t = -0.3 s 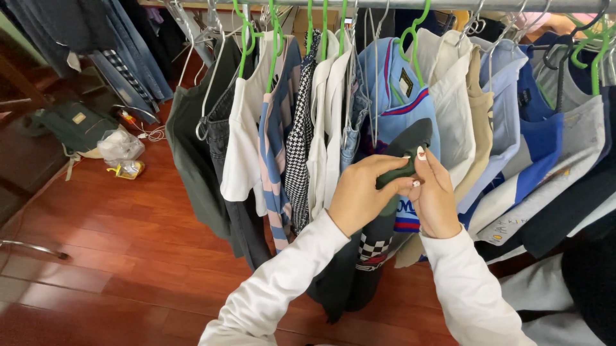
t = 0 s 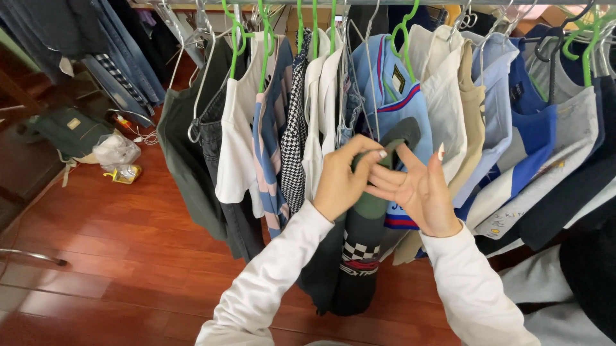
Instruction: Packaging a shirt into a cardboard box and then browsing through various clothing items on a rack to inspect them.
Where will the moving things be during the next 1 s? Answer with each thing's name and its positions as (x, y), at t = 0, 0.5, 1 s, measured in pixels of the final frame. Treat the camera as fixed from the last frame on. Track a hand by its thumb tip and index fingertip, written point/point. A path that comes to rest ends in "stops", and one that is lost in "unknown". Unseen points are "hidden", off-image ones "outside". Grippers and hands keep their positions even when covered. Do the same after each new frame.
green and black racing sweatshirt: (361, 226) (333, 194) (316, 194)
left hand: (379, 152)/(385, 149) (302, 79)/(313, 86) (259, 78)/(267, 88)
right hand: (441, 153)/(396, 146) (378, 187)/(387, 185) (375, 187)/(394, 203)

